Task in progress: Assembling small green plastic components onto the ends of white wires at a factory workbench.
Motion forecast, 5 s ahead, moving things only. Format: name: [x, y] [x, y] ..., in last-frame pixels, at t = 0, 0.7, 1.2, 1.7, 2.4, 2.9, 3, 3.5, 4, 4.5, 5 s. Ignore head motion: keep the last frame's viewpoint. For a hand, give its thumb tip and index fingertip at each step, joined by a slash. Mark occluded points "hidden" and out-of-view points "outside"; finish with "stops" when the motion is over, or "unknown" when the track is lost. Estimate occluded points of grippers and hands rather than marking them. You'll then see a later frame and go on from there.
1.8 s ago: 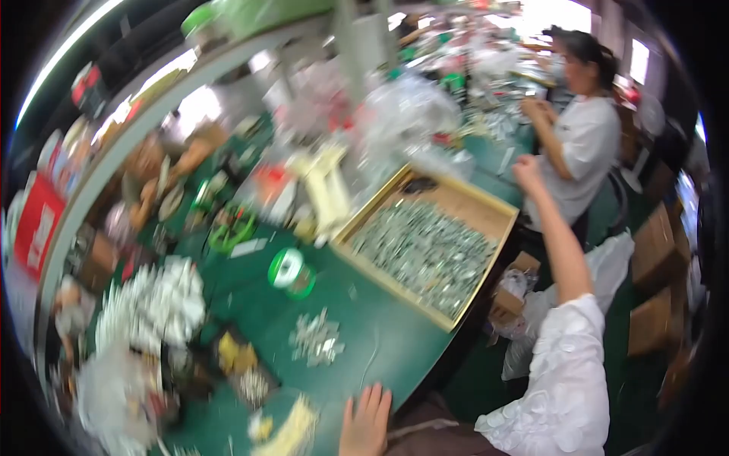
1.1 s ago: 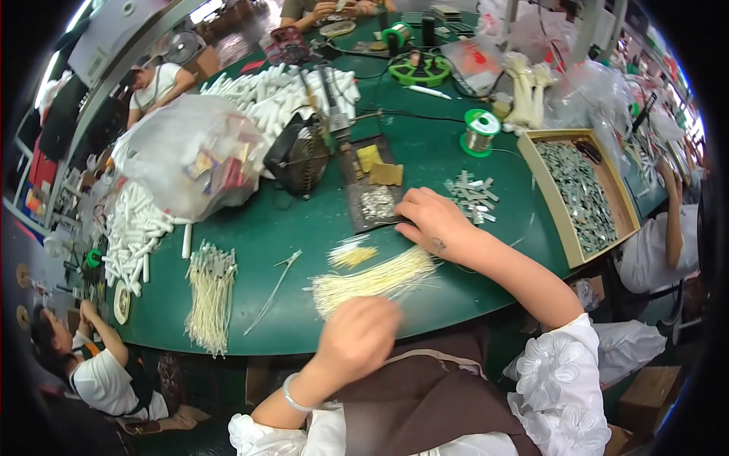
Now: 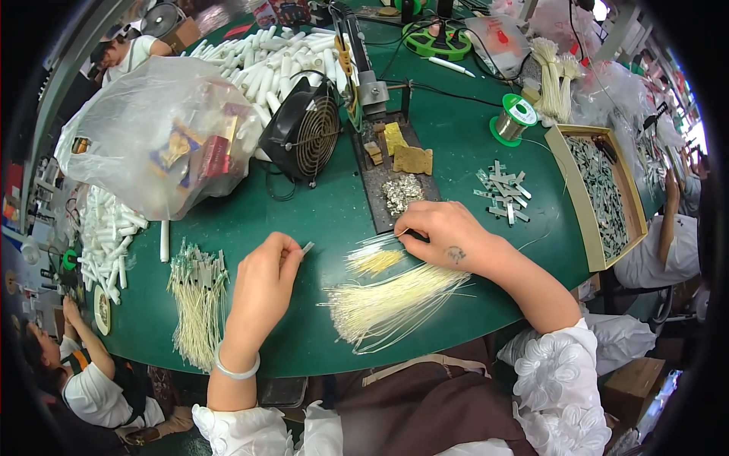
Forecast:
white wire with green circuit board: [305, 249] [349, 241] [369, 254] [373, 251] [376, 238] [381, 203] [382, 201] [388, 191] [389, 186] [381, 187] [226, 360]
thin solder wire: [542, 228] [548, 230] [544, 226] [546, 226] [545, 222] [554, 214] [554, 213] [556, 210] [553, 212] [556, 211] [473, 173]
left hand: [298, 257]/[291, 255] [344, 247]/[345, 240] [365, 259]/[366, 256] [365, 255]/[366, 253] [369, 244]/[371, 245] [374, 201]/[375, 204] [374, 200]/[375, 203] [380, 191]/[381, 191] [380, 187]/[380, 188] [373, 187]/[376, 191] [217, 353]/[217, 354]
right hand: [407, 239]/[405, 235] [401, 251]/[403, 245] [388, 260]/[393, 253] [390, 246]/[390, 239] [385, 239]/[384, 242] [404, 205]/[411, 199] [403, 200]/[410, 198] [404, 191]/[407, 191] [400, 188]/[403, 191] [429, 169]/[429, 176] [482, 199]/[488, 189]

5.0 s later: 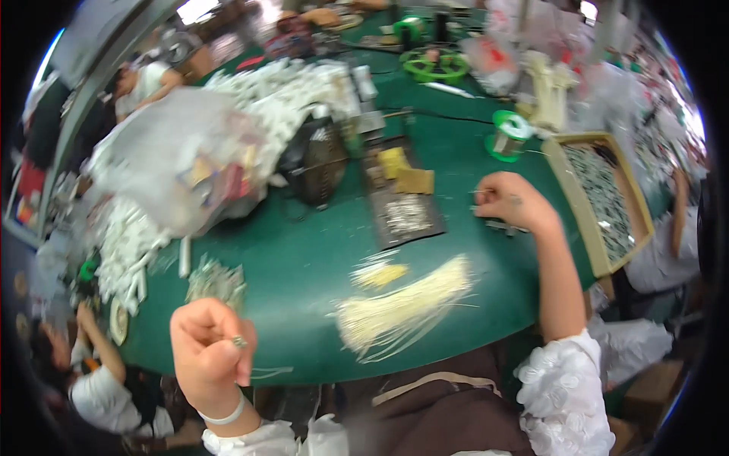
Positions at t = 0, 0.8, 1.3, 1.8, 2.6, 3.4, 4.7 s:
white wire with green circuit board: [239, 343] [240, 289] hidden hidden hidden hidden hidden
thin solder wire: [478, 192] [540, 169] [558, 224] stops
small green circuit board: hidden [435, 214] [422, 228] [410, 238] [410, 242] stops
left hand: [232, 338]/[232, 343] [259, 272]/[252, 264] [395, 280]/[393, 279] stops
right hand: [483, 214]/[489, 205] [441, 212]/[439, 207] [427, 230]/[425, 224] [423, 239]/[419, 232] [422, 240]/[416, 234] stops

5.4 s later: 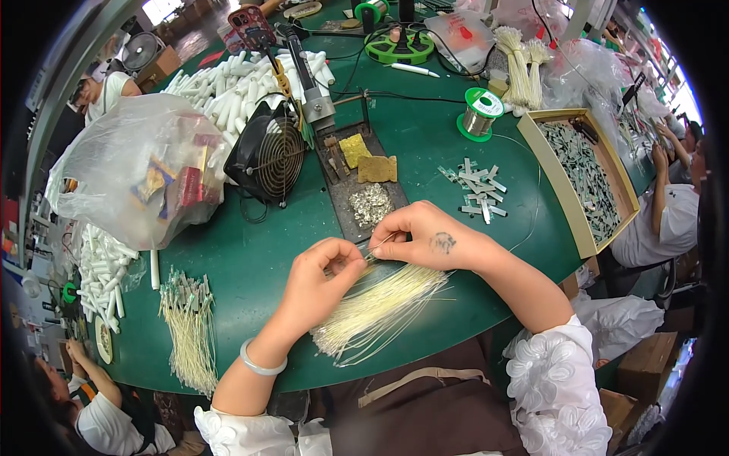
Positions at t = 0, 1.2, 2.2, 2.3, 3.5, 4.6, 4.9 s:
small green circuit board: [369, 258] [359, 255] [354, 223] [353, 221] [352, 200] [346, 196] [343, 196]
left hand: [361, 266]/[358, 262] [360, 259]/[354, 259] [347, 236]/[350, 235] [346, 231]/[349, 231] [343, 202]/[347, 203] [339, 199]/[343, 202] [335, 203]/[339, 204]
right hand: [378, 255]/[377, 248] [374, 245]/[367, 234] [377, 216]/[381, 205] [378, 213]/[382, 204] [366, 208]/[370, 205] [366, 206]/[370, 203] [368, 210]/[373, 209]

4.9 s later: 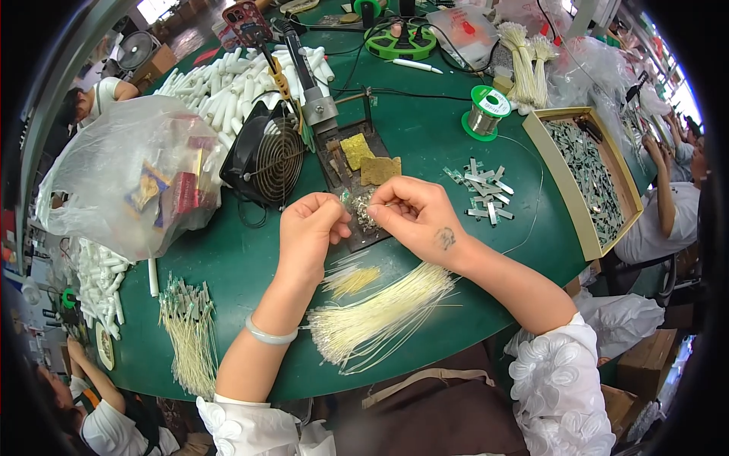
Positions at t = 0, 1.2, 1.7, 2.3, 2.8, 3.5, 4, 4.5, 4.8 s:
thin solder wire: [541, 205] [530, 218] [544, 209] [542, 211] [541, 204] [536, 212] stops
small green circuit board: [345, 198] [337, 295] hidden hidden [361, 276] [361, 268] [359, 265] [355, 262] [353, 261]
long white wire: hidden [331, 305] [310, 310] [335, 299] [346, 282] [344, 276] [348, 274] stops
left hand: [337, 206]/[342, 207] [316, 292]/[316, 290] [280, 331]/[279, 327] [314, 306]/[312, 306] [340, 277]/[341, 279] [352, 276]/[352, 267] [349, 268]/[351, 267] stops
right hand: [372, 214]/[377, 212] [364, 303]/[366, 297] [383, 284]/[383, 279] [381, 285]/[382, 280] [377, 266]/[368, 254] [376, 272]/[376, 264] [377, 269]/[378, 260] [368, 262]/[371, 257] [368, 261]/[371, 256]

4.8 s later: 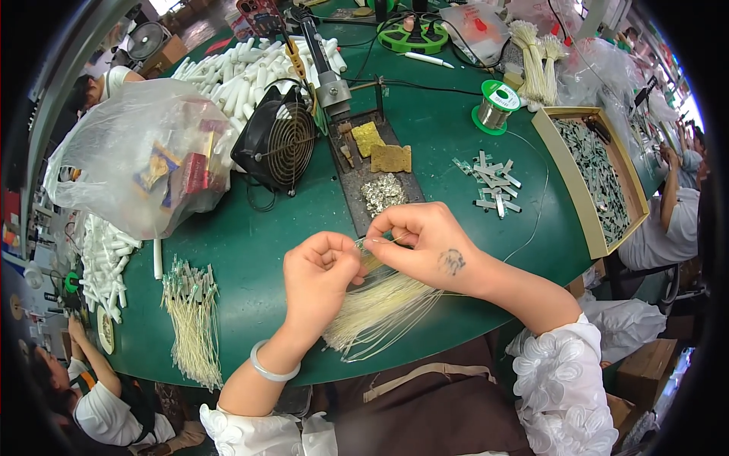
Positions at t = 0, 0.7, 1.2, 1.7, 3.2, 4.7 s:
small green circuit board: [361, 246] [360, 212] [365, 191] [367, 189] [364, 189] [332, 224]
long white wire: [355, 256] [349, 240] [353, 218] [355, 219] [353, 216] [324, 253]
left hand: [355, 254]/[355, 251] [354, 219]/[356, 219] [357, 196]/[358, 194] [359, 193]/[359, 189] [357, 187]/[358, 186] [326, 230]/[327, 230]
right hand: [376, 247]/[380, 242] [378, 212]/[386, 205] [381, 197]/[383, 189] [379, 195]/[382, 187] [379, 192]/[382, 185] [376, 258]/[379, 255]

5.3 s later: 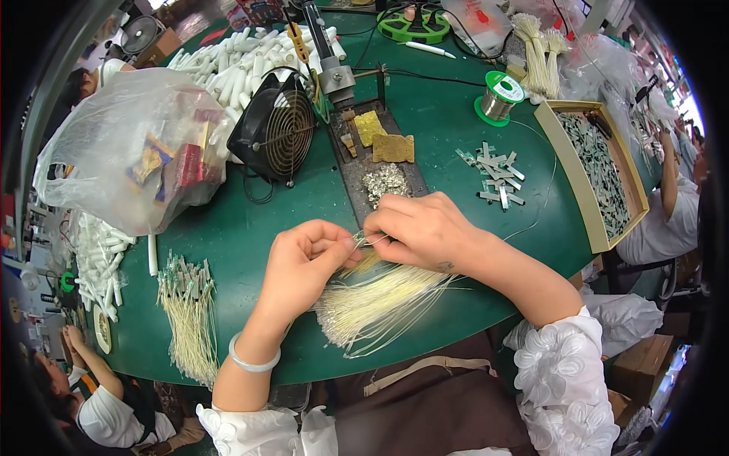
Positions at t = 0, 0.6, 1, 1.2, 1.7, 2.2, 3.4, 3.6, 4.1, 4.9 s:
thin solder wire: [551, 188] [548, 192] [548, 193] [549, 192] [553, 187] [551, 185] [467, 148] [471, 138] [554, 203] [556, 194]
small green circuit board: [357, 239] [359, 235] [360, 233] [360, 222] [363, 180] [364, 176] [172, 276] hidden hidden hidden
long white wire: [345, 260] [350, 259] [352, 258] [351, 250] [349, 210] [352, 206] [181, 319] hidden hidden hidden
small green circuit board: hidden hidden hidden hidden hidden hidden hidden hidden [423, 184] [382, 228]
left hand: [349, 242]/[351, 242] [351, 240]/[352, 240] [352, 235]/[354, 237] [353, 226]/[356, 225] [354, 183]/[358, 183] [357, 178]/[358, 177] [168, 284]/[167, 283] [176, 283]/[171, 277] [369, 271]/[369, 267] [360, 250]/[357, 244]
right hand: [378, 239]/[377, 233] [376, 224]/[375, 221] [371, 231]/[376, 232] [373, 219]/[378, 218] [382, 183]/[386, 181] [380, 179]/[386, 175] [478, 155]/[481, 151] [477, 148]/[482, 144] [427, 179]/[420, 168] [397, 224]/[395, 221]

